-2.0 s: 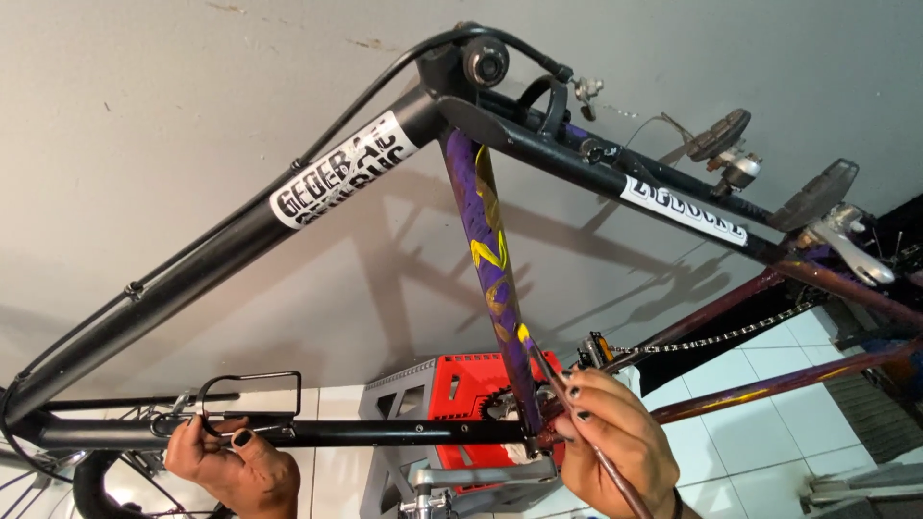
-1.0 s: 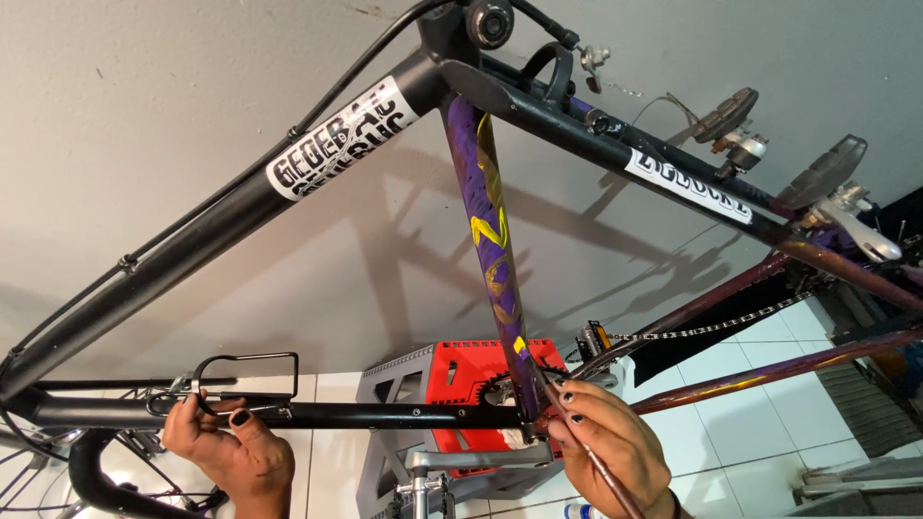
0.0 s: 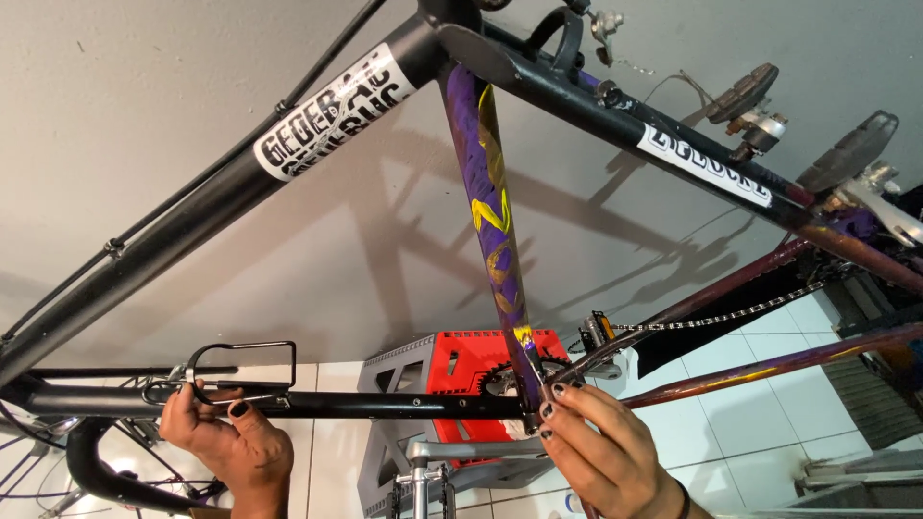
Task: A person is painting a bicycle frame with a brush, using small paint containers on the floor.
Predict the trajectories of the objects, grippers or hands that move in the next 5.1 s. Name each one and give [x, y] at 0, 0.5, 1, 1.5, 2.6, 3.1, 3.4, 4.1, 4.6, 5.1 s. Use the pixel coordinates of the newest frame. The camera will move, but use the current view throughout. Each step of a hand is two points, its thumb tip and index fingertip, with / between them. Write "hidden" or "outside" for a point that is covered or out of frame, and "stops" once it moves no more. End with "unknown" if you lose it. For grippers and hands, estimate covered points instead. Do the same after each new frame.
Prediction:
paintbrush with reddish-brown handle: [561, 432] [558, 433] [552, 439] [637, 427] [607, 450] [598, 467] [583, 467] [573, 475] [605, 475] [618, 466]
left hand: [230, 405]/[189, 386] [234, 403]/[182, 387] [233, 406]/[184, 386] [232, 404]/[184, 387] [235, 402]/[181, 386] [239, 403]/[184, 387] [241, 408]/[185, 386] [242, 415]/[186, 387] [244, 412]/[186, 388] [249, 410]/[187, 384]
right hand: [550, 433]/[549, 437] [540, 436]/[544, 438] [535, 443]/[539, 444] [591, 398]/[599, 399] [569, 416]/[573, 413] [553, 438]/[567, 429] [546, 440]/[560, 433] [544, 447]/[559, 446] [560, 435]/[573, 432] [582, 432]/[586, 426]

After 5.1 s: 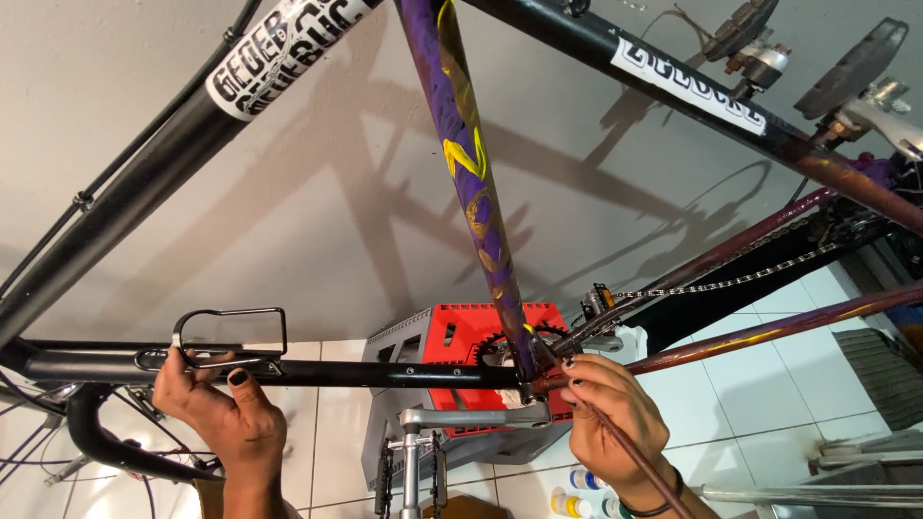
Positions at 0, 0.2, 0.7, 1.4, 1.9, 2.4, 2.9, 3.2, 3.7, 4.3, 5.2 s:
paintbrush with reddish-brown handle: [609, 427] [622, 423] [617, 440] [614, 435] [618, 471] [623, 511] [569, 322] [545, 374] [537, 284] [505, 443] [443, 290]
left hand: [234, 373]/[171, 347] [235, 369]/[173, 347] [238, 366]/[173, 349] [241, 366]/[173, 348] [205, 376]/[155, 347] [202, 437]/[191, 422] [177, 428]/[171, 422] [173, 422]/[167, 419] [178, 418]/[170, 415] [175, 415]/[170, 412] [179, 410]/[175, 410]

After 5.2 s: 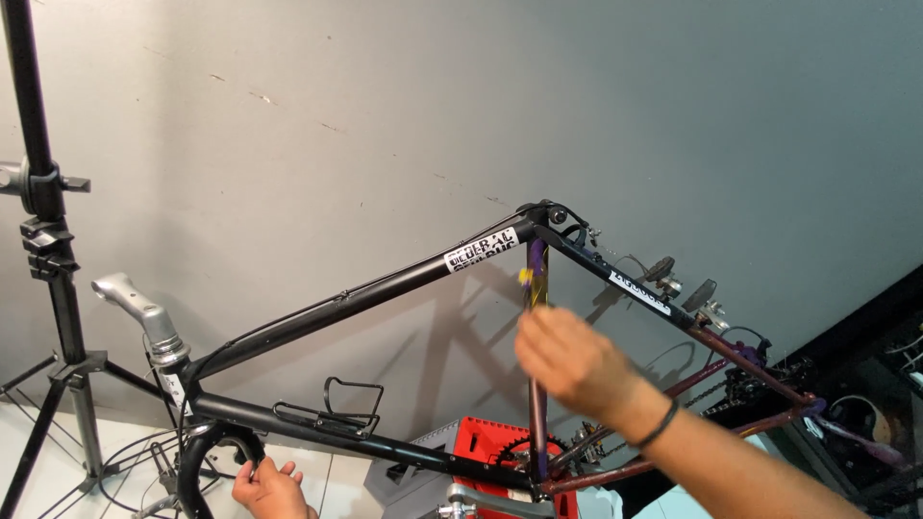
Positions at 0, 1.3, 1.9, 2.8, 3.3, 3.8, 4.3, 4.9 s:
paintbrush with reddish-brown handle: [555, 339] [612, 390] [637, 394] [548, 420] [557, 448] [577, 481] [600, 500] outside
right hand: [519, 346]/[517, 344] [585, 370]/[579, 369] [604, 393]/[604, 383] [545, 397]/[536, 393] [565, 442]/[555, 435] [572, 460]/[565, 457] [577, 476]/[575, 469] [567, 503]/[564, 497]

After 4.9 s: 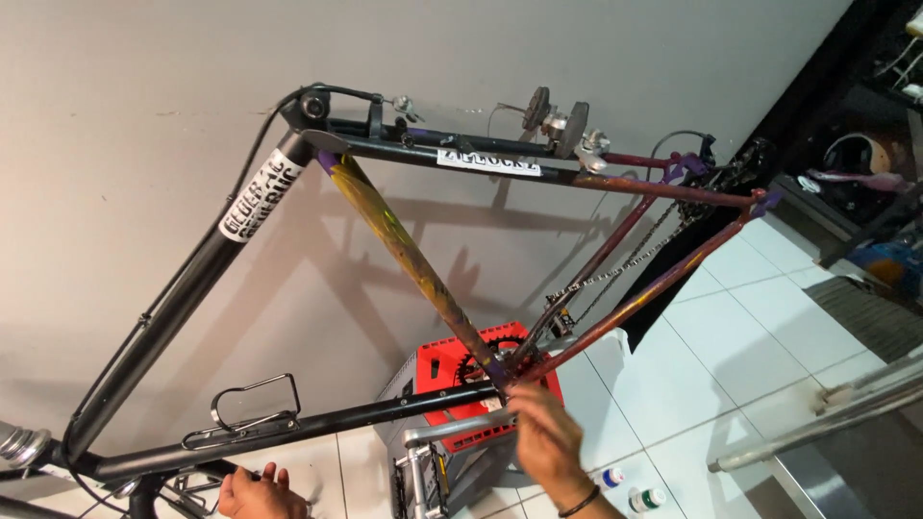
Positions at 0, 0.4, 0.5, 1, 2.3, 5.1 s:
paintbrush with reddish-brown handle: [531, 418] [545, 411] [543, 427] [544, 426] [538, 393] [403, 274]
right hand: [515, 405]/[508, 402] [527, 405]/[521, 400] [525, 409]/[517, 406] [529, 414]/[524, 407] [513, 383]/[504, 380] [358, 228]/[344, 226]

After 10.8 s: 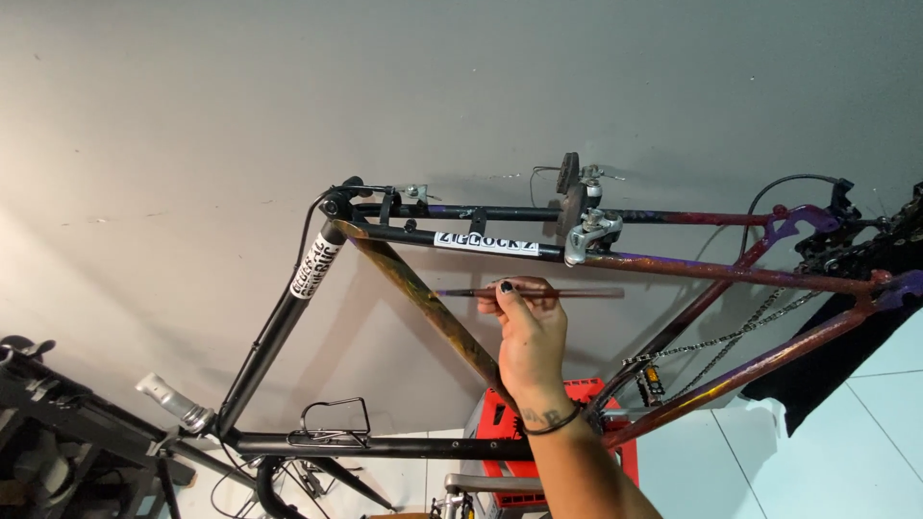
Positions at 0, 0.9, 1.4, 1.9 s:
paintbrush with reddish-brown handle: [531, 293] [594, 371] [613, 411] [600, 421]
right hand: [493, 280]/[496, 281] [567, 367]/[563, 368] [590, 416]/[585, 412] [601, 430]/[591, 422]

